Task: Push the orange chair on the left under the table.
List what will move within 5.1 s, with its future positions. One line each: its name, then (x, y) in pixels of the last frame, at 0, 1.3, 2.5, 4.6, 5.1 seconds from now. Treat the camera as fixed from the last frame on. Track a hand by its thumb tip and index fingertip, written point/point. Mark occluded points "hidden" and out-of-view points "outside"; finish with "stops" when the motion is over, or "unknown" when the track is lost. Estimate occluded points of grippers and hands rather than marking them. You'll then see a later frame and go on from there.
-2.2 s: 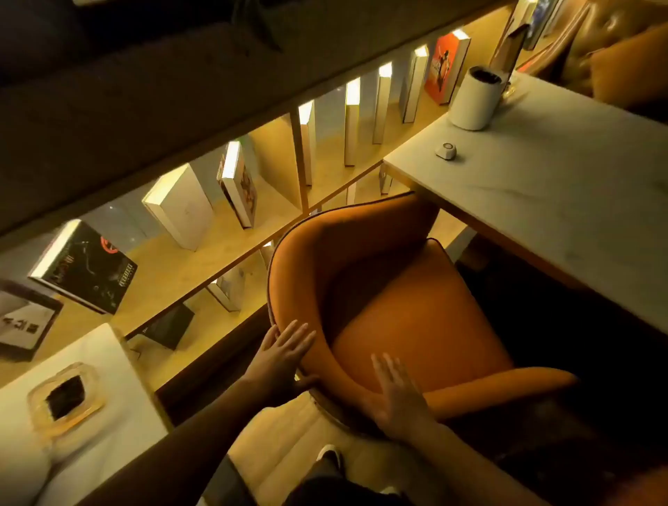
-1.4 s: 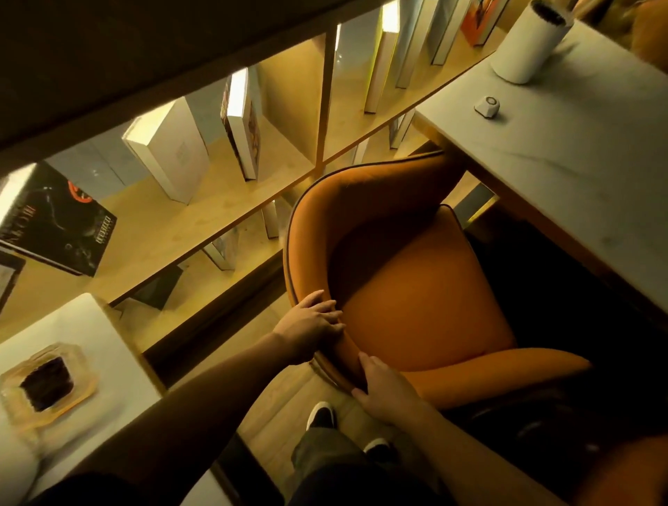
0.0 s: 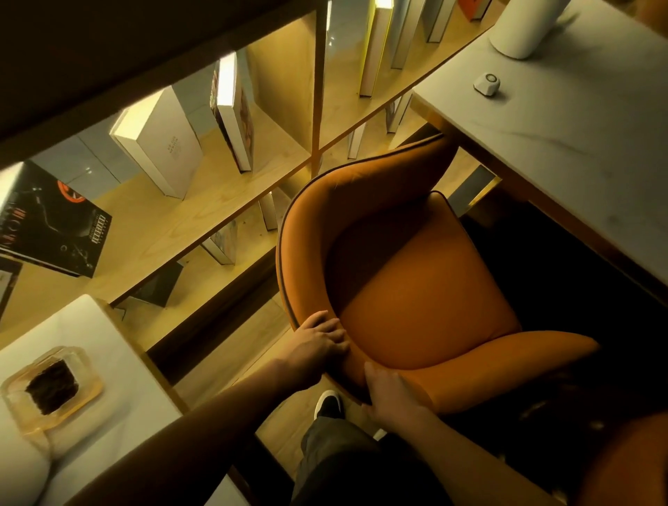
orange leather armchair: (402, 276) (410, 304) (418, 308) (425, 287) (430, 294)
left hand: (327, 358)/(354, 340) (332, 399)/(349, 349) (334, 392)/(347, 351) unknown
right hand: (358, 401)/(361, 367) (366, 431)/(367, 383) (370, 426)/(366, 379) (414, 430)/(402, 378) (363, 416)/(358, 353)

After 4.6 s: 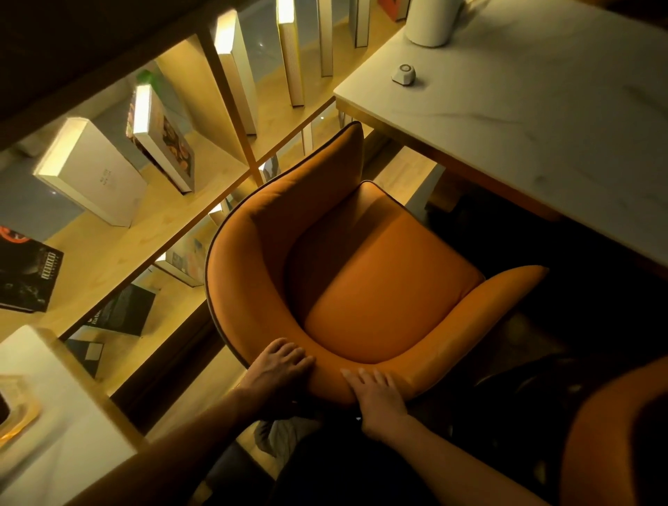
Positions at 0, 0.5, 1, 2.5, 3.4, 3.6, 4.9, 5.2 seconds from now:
orange leather armchair: (353, 271) (350, 275) (343, 293) (349, 271) (338, 274) (336, 276) (331, 248) (338, 246)
right hand: (356, 414)/(342, 364) (298, 406)/(289, 344) (309, 434)/(296, 371) (347, 418)/(321, 361) (346, 409)/(321, 364) (345, 416)/(319, 363) (336, 372)/(308, 327) (342, 366)/(314, 322)

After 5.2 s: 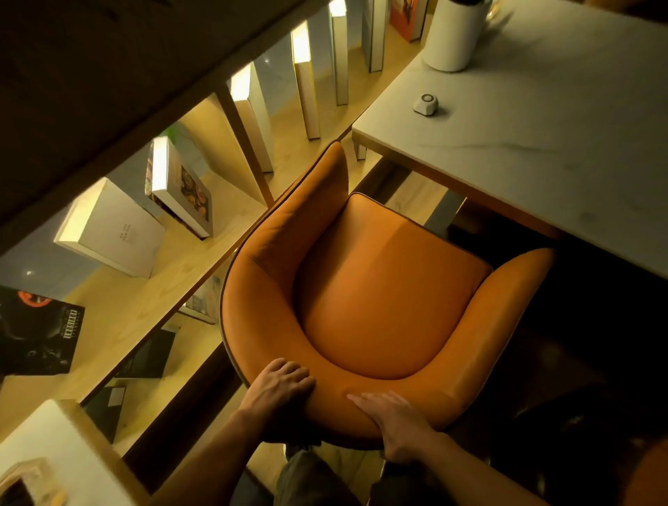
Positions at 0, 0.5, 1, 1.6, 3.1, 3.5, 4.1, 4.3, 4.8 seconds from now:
orange leather armchair: (367, 300) (355, 303) (340, 301) (355, 299) (372, 260) (382, 244) (373, 253) (376, 253) (383, 246)
left hand: (299, 421)/(311, 396) (302, 430)/(325, 381) (278, 395)/(294, 361) (294, 377)/(288, 365) (316, 318)/(312, 317) (336, 294)/(325, 297) (327, 304)/(304, 319) (328, 304)/(312, 317) (339, 291)/(327, 300)
right hand: (380, 440)/(346, 389) (373, 447)/(372, 392) (278, 414)/(317, 379) (291, 400)/(315, 401) (326, 346)/(343, 341) (343, 318)/(359, 319) (335, 334)/(352, 330) (338, 341)/(354, 336) (348, 326)/(364, 322)

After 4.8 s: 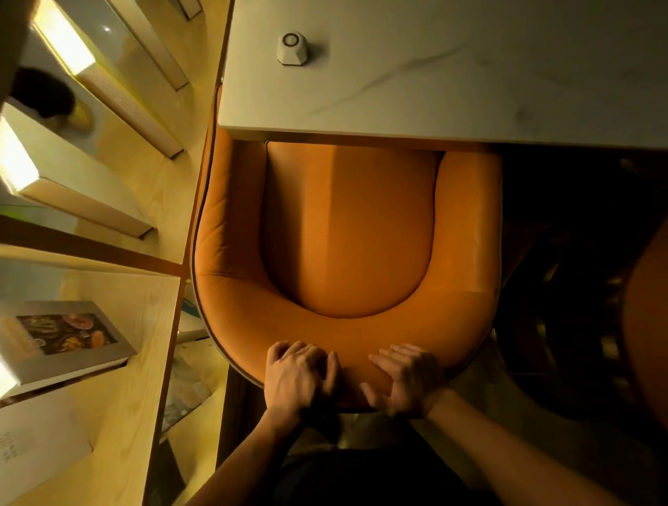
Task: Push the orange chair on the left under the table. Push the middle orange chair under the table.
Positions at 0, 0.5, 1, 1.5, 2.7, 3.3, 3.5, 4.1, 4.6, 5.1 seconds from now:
orange leather armchair: (347, 263) (344, 253) (343, 241) (445, 203) stops
orange leather armchair: (642, 323) (642, 323) (642, 323) (642, 323) (642, 323) outside outside (654, 337) (644, 347) (606, 354)
left hand: (334, 351)/(324, 363) (338, 354)/(321, 367) (330, 390)/(323, 357) (338, 392)/(344, 385) outside outside outside (657, 339)/outside (636, 373)/(656, 373) (580, 403)/(607, 386)
right hand: (366, 381)/(373, 357) (367, 373)/(374, 357) (377, 388)/(381, 356) (416, 420)/(405, 387) outside outside outside outside outside outside

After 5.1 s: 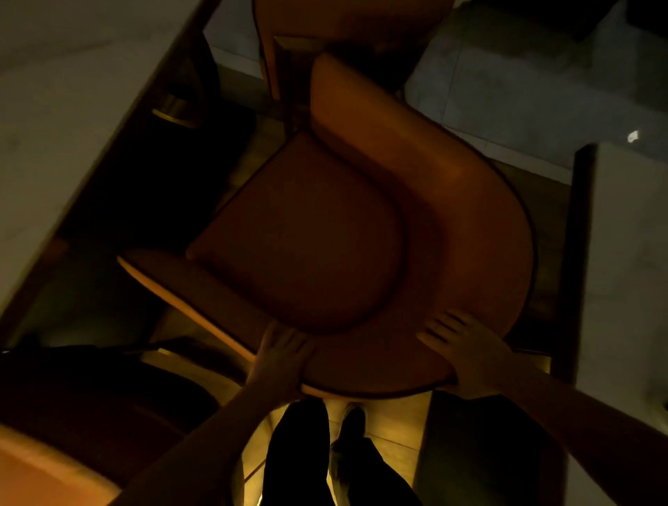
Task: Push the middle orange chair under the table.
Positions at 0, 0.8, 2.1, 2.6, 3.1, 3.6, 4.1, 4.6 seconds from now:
orange leather armchair: (339, 240) (358, 201) (359, 228) (370, 226) (386, 206) (384, 204) (380, 219) (380, 219)
left hand: (305, 418)/(311, 354) (351, 338)/(354, 288) (273, 349)/(282, 312) (268, 347)/(278, 305) (300, 308)/(312, 272) (293, 310)/(307, 288) (274, 339)/(286, 301) (275, 334)/(286, 315)
right hand: (436, 393)/(423, 338) (472, 310)/(447, 263) (414, 384)/(421, 328) (446, 377)/(424, 335) (409, 336)/(416, 294) (407, 333)/(408, 312) (397, 372)/(393, 330) (396, 362)/(391, 342)

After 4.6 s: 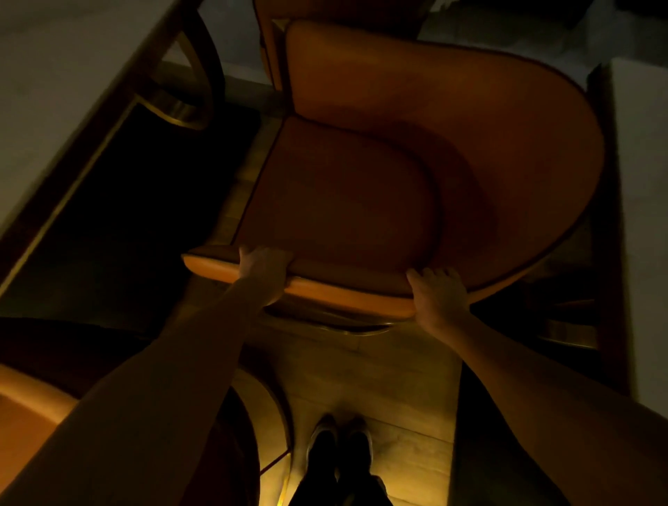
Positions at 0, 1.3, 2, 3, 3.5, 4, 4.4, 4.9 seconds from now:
orange leather armchair: (388, 188) (341, 263) (325, 273) (363, 255) (372, 247) (362, 243) (324, 215) (296, 207)
left hand: (283, 275)/(294, 257) (217, 368)/(238, 348) (236, 409)/(229, 345) (451, 438)/(423, 380) (519, 416)/(470, 346) (501, 415)/(466, 358) (434, 369)/(410, 310) (415, 362)/(386, 302)
right hand: (417, 296)/(410, 275) (363, 422)/(354, 387) (355, 484)/(358, 408) (559, 412)/(518, 340) (541, 391)/(510, 337) (528, 380)/(507, 330) (470, 351)/(448, 305) (442, 317)/(416, 266)

